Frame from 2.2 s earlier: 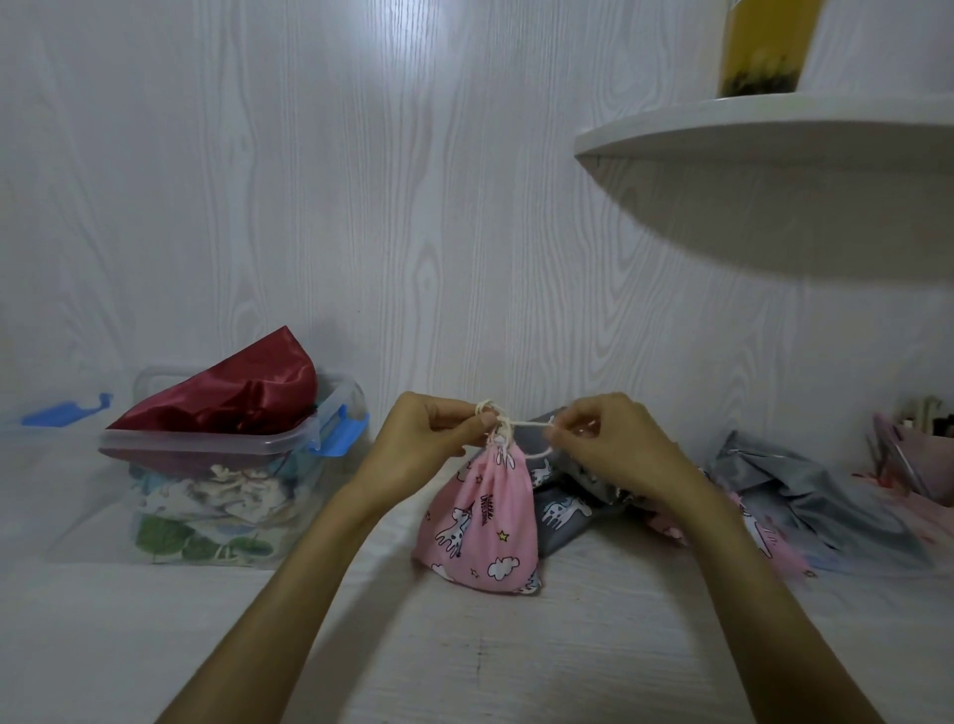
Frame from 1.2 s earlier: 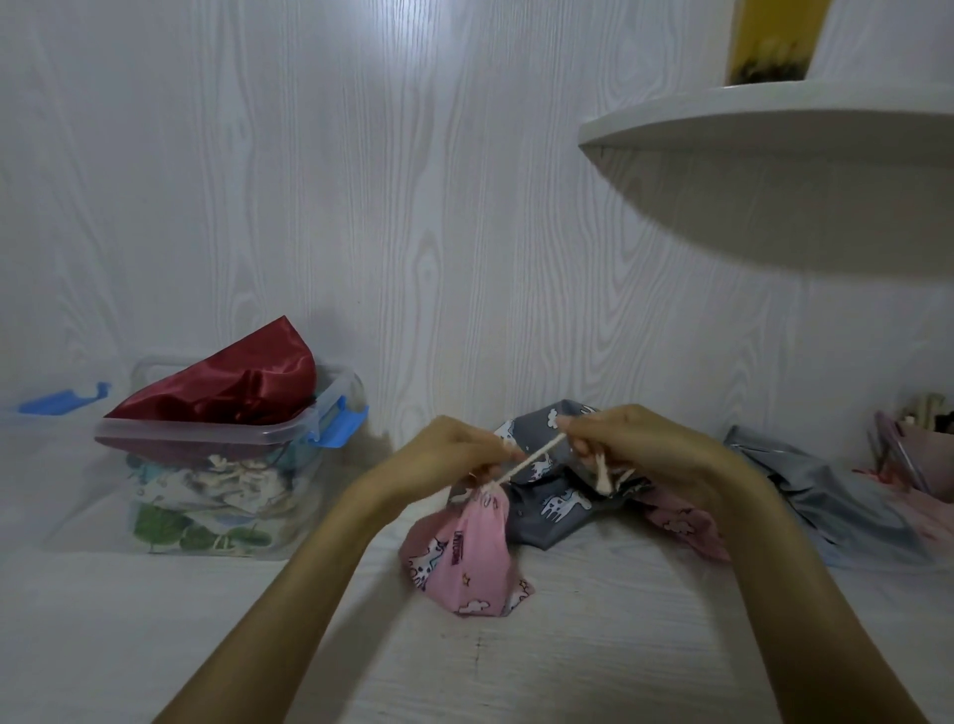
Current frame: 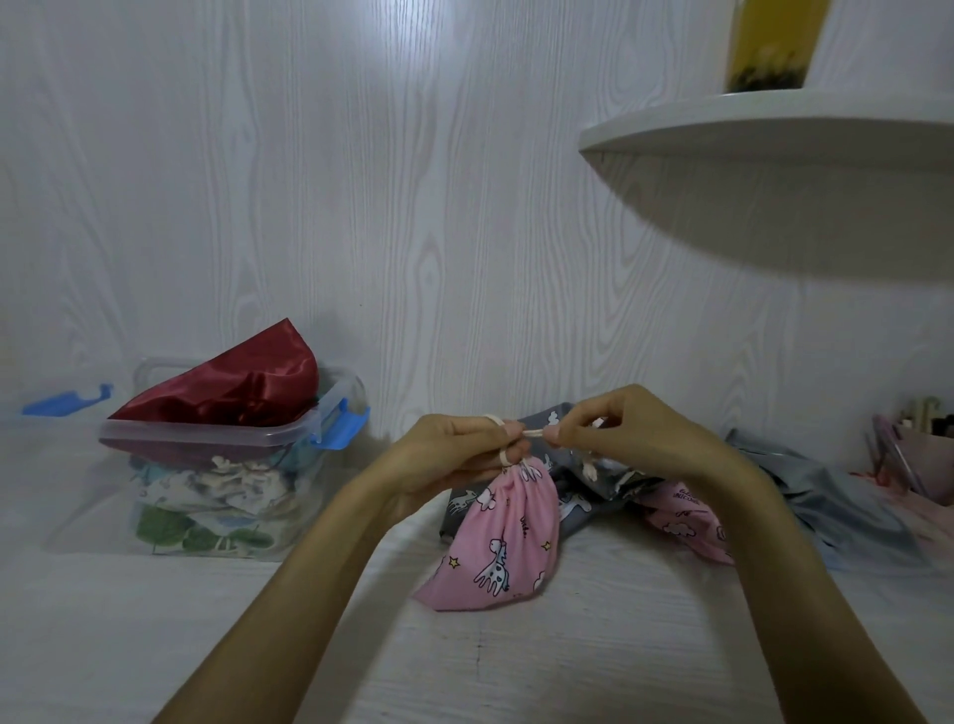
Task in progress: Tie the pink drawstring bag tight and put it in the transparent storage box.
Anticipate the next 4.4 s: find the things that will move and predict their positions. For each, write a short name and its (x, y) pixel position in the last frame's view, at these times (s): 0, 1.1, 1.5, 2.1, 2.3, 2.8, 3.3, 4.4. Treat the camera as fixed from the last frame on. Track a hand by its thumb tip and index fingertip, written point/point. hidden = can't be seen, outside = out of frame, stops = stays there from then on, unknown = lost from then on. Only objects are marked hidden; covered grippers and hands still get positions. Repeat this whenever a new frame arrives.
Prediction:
small pink unicorn drawstring bag: (499, 540) (498, 530) (497, 527) (502, 527) (496, 551) (484, 545) (331, 293) (304, 402)
left hand: (520, 430)/(532, 440) (513, 439)/(503, 416) (521, 428)/(511, 418) (499, 428)/(500, 431) (498, 457)/(490, 465) (479, 488)/(483, 472) (262, 227)/(261, 199) (278, 352)/(300, 341)
right hand: (539, 425)/(548, 449) (520, 444)/(514, 444) (518, 432)/(503, 440) (558, 432)/(558, 444) (553, 471)/(561, 482) (500, 465)/(487, 433) (364, 294)/(364, 282) (394, 422)/(373, 418)

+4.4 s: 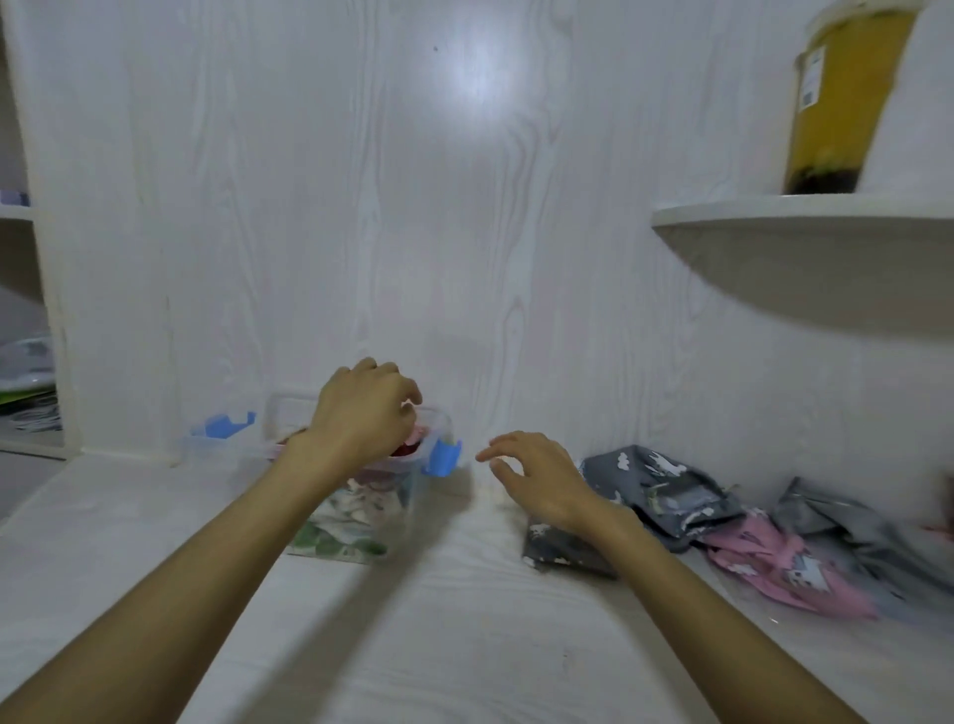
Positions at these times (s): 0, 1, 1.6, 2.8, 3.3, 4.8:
small pink unicorn drawstring bag: (414, 436) (374, 421) stops
large pink unicorn drawstring bag: (780, 564) (834, 500) (663, 551) (689, 572) (680, 564) (707, 501)
left hand: (410, 398)/(421, 388) (677, 458)/(700, 529) (598, 482)/(607, 477) (581, 441)/(584, 445) (491, 423)/(491, 426) (603, 375)/(620, 377)
right hand: (494, 458)/(474, 453) (771, 476)/(769, 473) (643, 490)/(629, 492) (675, 485)/(709, 492) (839, 503)/(813, 470) (644, 421)/(652, 420)

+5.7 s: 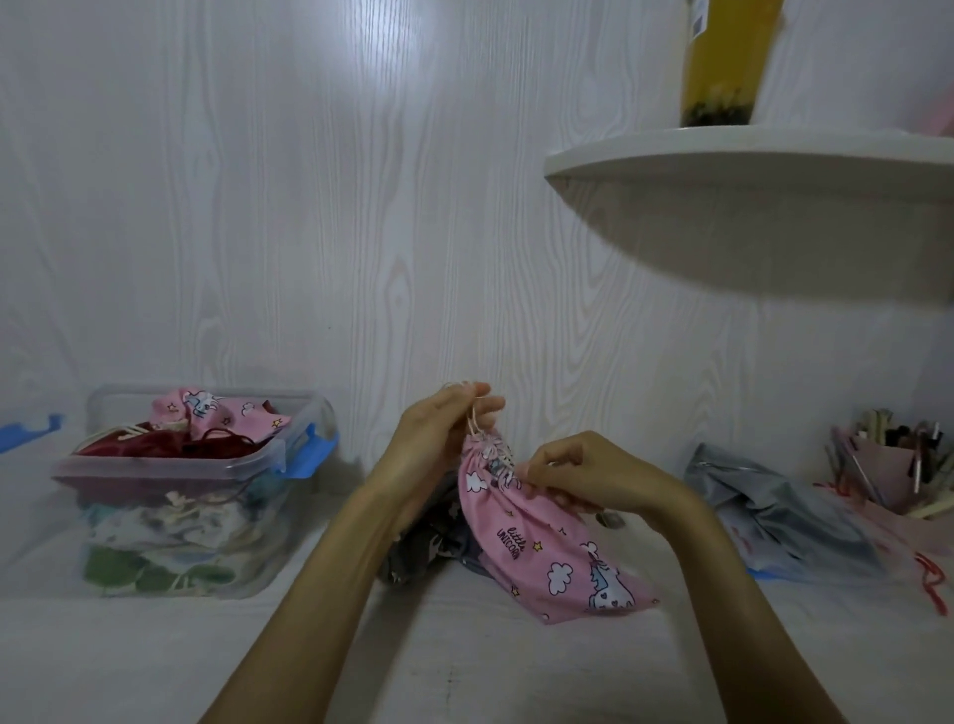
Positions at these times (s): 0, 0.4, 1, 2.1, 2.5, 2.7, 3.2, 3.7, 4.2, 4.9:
large pink unicorn drawstring bag: (540, 540) (552, 613) (553, 607) (552, 570) (541, 543) (550, 566) (549, 547) (552, 563) (551, 563) (544, 559)
left hand: (472, 386)/(495, 393) (544, 493)/(539, 526) (537, 491)/(553, 536) (511, 475)/(518, 463) (470, 446)/(469, 431) (494, 456)/(495, 441) (502, 431)/(497, 423) (521, 446)/(525, 440) (502, 434)/(501, 440) (490, 435)/(496, 436)
right hand: (512, 468)/(524, 496) (542, 417)/(572, 460) (551, 516)/(514, 485) (511, 471)/(496, 464) (528, 437)/(516, 434) (500, 459)/(480, 449) (507, 442)/(490, 449) (534, 426)/(543, 430) (518, 453)/(512, 425) (591, 461)/(578, 427)

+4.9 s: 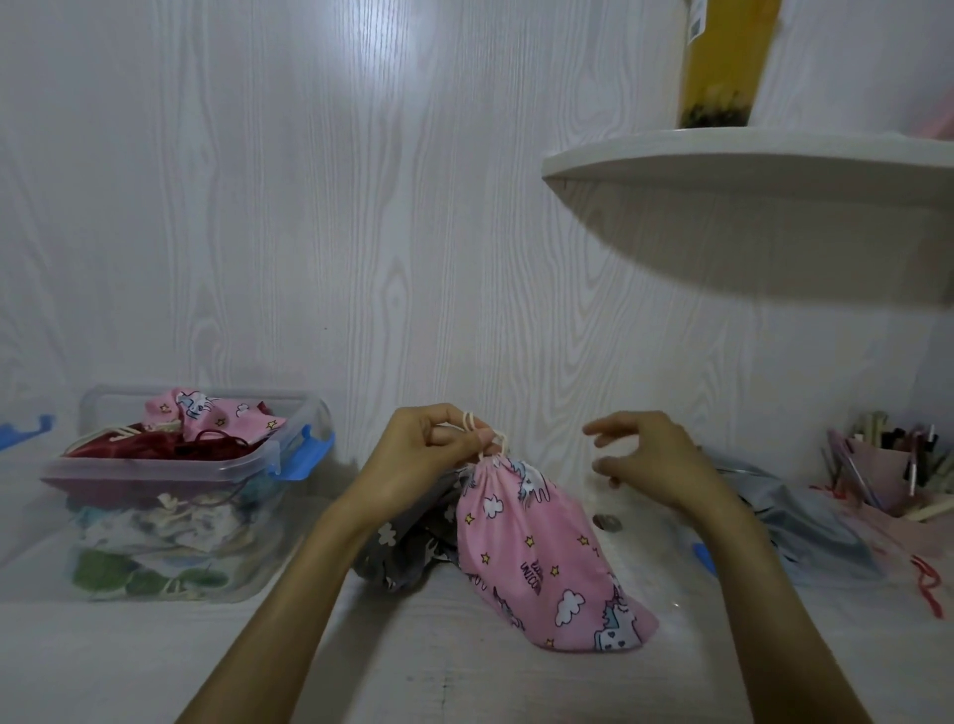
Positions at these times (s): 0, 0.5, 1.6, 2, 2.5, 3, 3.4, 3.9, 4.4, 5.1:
large pink unicorn drawstring bag: (541, 563) (538, 553) (537, 589) (552, 632) (545, 598) (546, 582) (538, 560) stops
left hand: (487, 437)/(493, 438) (485, 424)/(496, 419) (501, 440)/(523, 460) (552, 528)/(550, 558) (510, 458)/(502, 504) (506, 446)/(511, 472) (491, 449)/(493, 432) (513, 461)/(509, 444) (505, 462)/(494, 449) (510, 433)/(495, 432)
right hand: (589, 464)/(576, 430) (508, 450)/(511, 456) (530, 489)/(546, 517) (534, 423)/(557, 464) (534, 515)/(510, 477) (530, 419)/(533, 454) (528, 483)/(533, 522) (541, 428)/(526, 428) (507, 456)/(509, 487) (515, 433)/(498, 443)

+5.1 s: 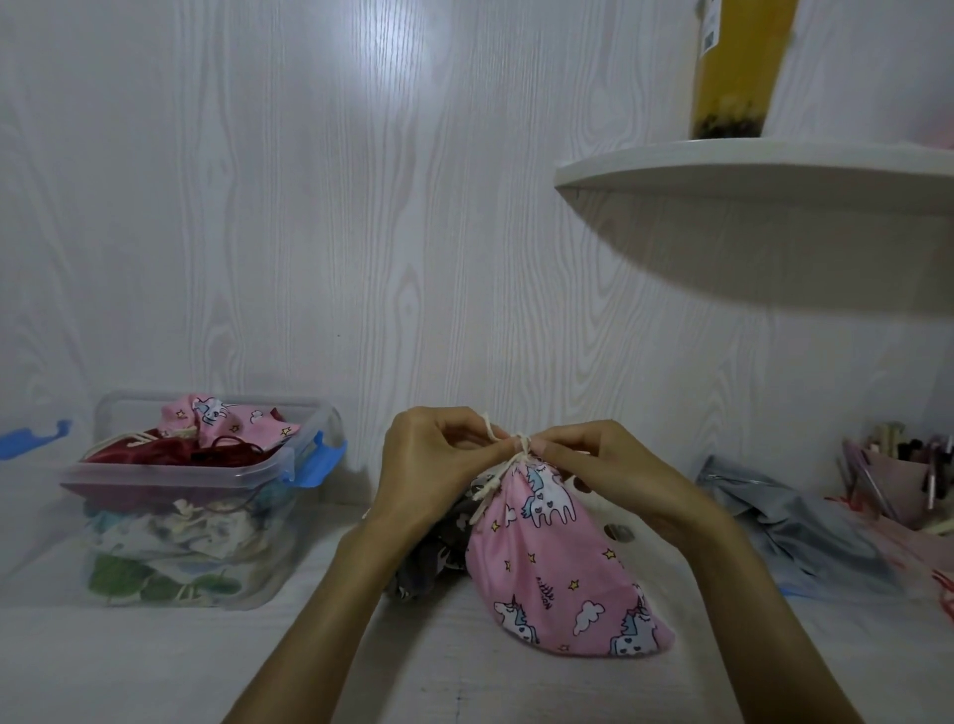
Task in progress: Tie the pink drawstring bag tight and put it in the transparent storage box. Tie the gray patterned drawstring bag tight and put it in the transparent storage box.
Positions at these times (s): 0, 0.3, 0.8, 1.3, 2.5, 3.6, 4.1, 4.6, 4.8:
large pink unicorn drawstring bag: (556, 570) (559, 556) (561, 587) (568, 591) (239, 304) (255, 432) (221, 416) stops
gray patterned drawstring bag: (437, 549) (437, 549) (437, 549) (437, 549) (437, 549) (437, 549) (477, 528) (514, 499) (484, 500)
left hand: (524, 442)/(509, 441) (514, 440)/(517, 439) (502, 453)/(490, 469) (525, 420)/(491, 404) (66, 248)/(100, 189) (242, 340)/(241, 334) (448, 583)/(421, 513) (447, 447)/(455, 465) (450, 438)/(444, 452)
right hand: (530, 442)/(512, 452) (539, 415)/(529, 426) (563, 468)/(560, 480) (579, 448)/(575, 466) (309, 356)/(291, 315) (379, 468)/(348, 458) (525, 519)/(490, 513) (530, 428)/(521, 391) (479, 519)/(501, 460)

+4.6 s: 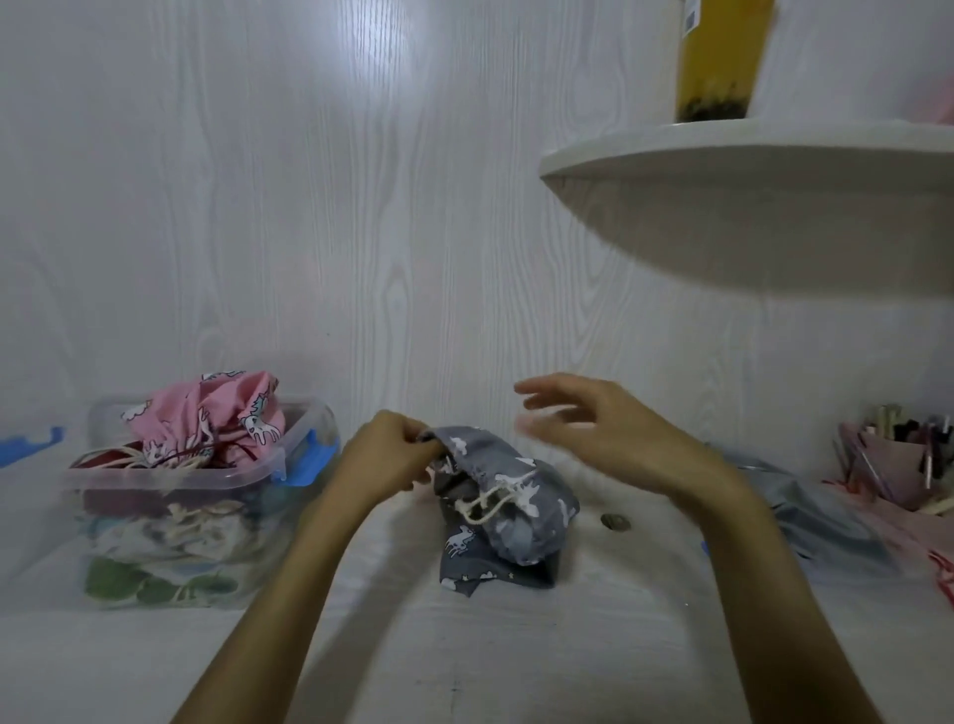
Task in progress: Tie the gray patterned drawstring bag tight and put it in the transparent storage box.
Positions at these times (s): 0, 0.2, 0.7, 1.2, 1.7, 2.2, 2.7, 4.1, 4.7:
gray patterned drawstring bag: (504, 493) (473, 494) (507, 475) (500, 482) (508, 485) (509, 541) (507, 545) (493, 481) (473, 529)
left hand: (437, 442)/(445, 460) (439, 433)/(434, 447) (455, 404)/(460, 451) (469, 463)/(468, 491) (350, 403)/(371, 401) (449, 597)/(433, 558) (481, 606)/(440, 580) (362, 396)/(390, 404) (390, 482)/(377, 456)
right hand: (515, 421)/(507, 384) (468, 513)/(490, 454) (538, 449)/(546, 452) (543, 461)/(528, 454) (680, 457)/(665, 446) (633, 495)/(622, 495) (587, 592)/(571, 543) (613, 461)/(618, 484) (452, 566)/(493, 559)

